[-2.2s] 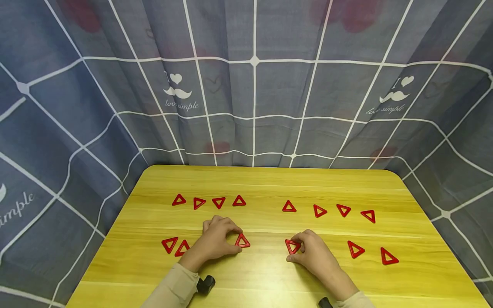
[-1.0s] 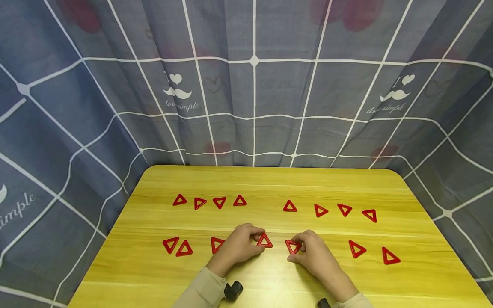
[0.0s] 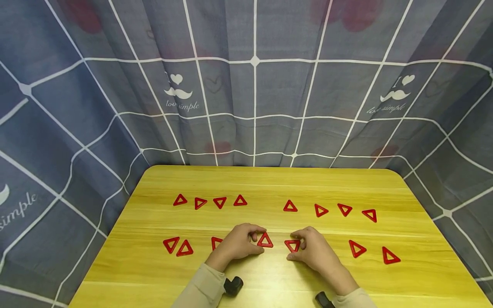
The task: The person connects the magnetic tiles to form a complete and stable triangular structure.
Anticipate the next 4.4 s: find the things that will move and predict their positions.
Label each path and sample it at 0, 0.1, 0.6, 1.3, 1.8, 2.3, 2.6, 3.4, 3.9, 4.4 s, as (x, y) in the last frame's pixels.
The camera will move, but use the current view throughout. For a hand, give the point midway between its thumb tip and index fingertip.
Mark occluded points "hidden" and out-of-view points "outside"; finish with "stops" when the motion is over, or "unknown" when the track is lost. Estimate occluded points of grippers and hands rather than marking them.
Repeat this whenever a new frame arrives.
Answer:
red triangular magnetic tile: (293, 246) (292, 246) (291, 244) (281, 235) (274, 236) (269, 238) (268, 239) stops
right hand: (288, 251) (288, 251) (287, 250) (277, 240) (270, 240) (267, 242) (268, 244) (269, 246) (271, 245) (296, 241)

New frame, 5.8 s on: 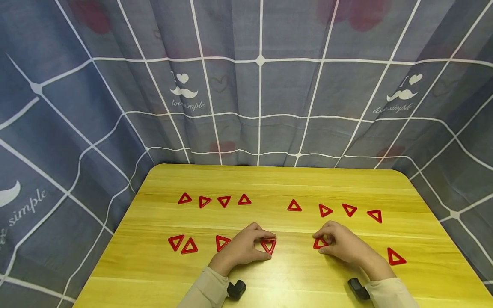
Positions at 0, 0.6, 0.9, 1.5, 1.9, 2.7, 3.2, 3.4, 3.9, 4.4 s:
red triangular magnetic tile: (320, 243) (316, 242) (307, 240) (285, 242) (278, 241) (275, 242) (275, 243) (276, 243) (277, 246) hidden
right hand: (315, 247) (311, 247) (302, 246) (281, 247) (274, 246) (274, 248) (275, 251) (275, 251) (277, 251) (281, 250)

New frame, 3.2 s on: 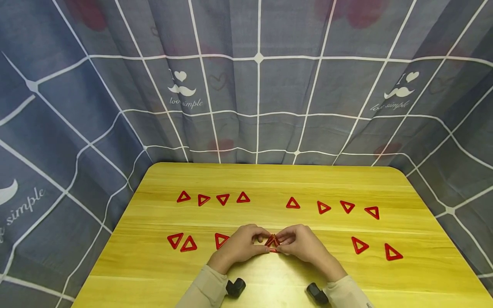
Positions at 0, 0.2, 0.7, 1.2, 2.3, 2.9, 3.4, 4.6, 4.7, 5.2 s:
red triangular magnetic tile: (359, 246) (359, 246) (359, 246) (359, 246) (359, 246) (359, 246) (360, 244) (323, 236) (316, 237) (290, 241)
right hand: (274, 248) (274, 248) (276, 248) (280, 247) (321, 236) (354, 244) (356, 247) (319, 239) (312, 241) (286, 246)

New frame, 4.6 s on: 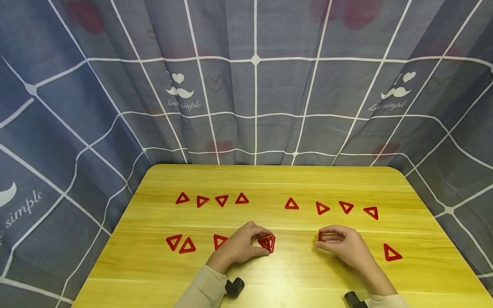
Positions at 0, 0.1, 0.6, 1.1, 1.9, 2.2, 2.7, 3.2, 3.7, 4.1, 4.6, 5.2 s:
red triangular magnetic tile: (267, 243) (267, 243) (267, 243) (267, 243) (268, 243) (269, 243) (269, 244) (269, 245) (264, 242) (252, 234) (249, 230) (248, 229)
red triangular magnetic tile: (320, 236) (313, 238) (288, 241) (273, 242) (272, 243) (272, 243) (272, 244) (272, 245) hidden hidden hidden hidden
left hand: (270, 247) (270, 247) (270, 246) (269, 245) (269, 243) (269, 246) (268, 248) (270, 249) (264, 245) (252, 237) (248, 234) (248, 232)
right hand: (317, 240) (310, 242) (285, 247) (271, 247) (270, 250) (270, 249) (270, 248) (271, 250) (290, 246) (315, 238) (356, 238) (393, 254)

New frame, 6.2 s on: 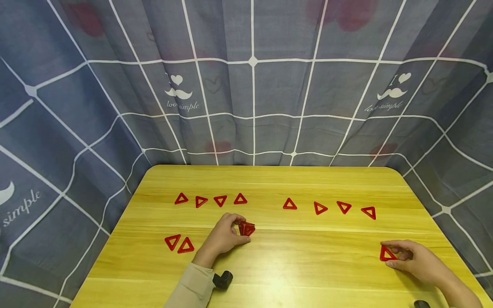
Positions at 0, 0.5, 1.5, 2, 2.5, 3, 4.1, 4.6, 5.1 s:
red triangular magnetic tile: (246, 228) (246, 229) (244, 226) (238, 223) stops
red triangular magnetic tile: (387, 254) (378, 251) (309, 240) (284, 240) (275, 241) (274, 242) (272, 244) (270, 247) (268, 249)
red triangular magnetic tile: (218, 241) (218, 241) (218, 241) (218, 241) (218, 241) (219, 241) (247, 244) (257, 243) (263, 246)
left hand: (246, 232) (246, 232) (243, 228) (237, 225) (220, 226) (219, 242) (249, 249) (259, 248) (264, 250)
right hand: (386, 256) (378, 254) (306, 242) (280, 243) (272, 244) (272, 244) (269, 246) (268, 250) (268, 255)

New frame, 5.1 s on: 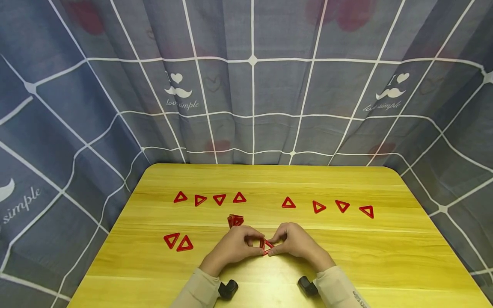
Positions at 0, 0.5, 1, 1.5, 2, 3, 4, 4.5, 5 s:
red triangular magnetic tile: (288, 203) (288, 203) (288, 203) (288, 203) (287, 202) (288, 207) (281, 227) (271, 238) (267, 241)
right hand: (267, 253) (266, 253) (274, 238) (288, 212) (283, 205) (286, 212) (278, 233) (269, 244) (268, 246)

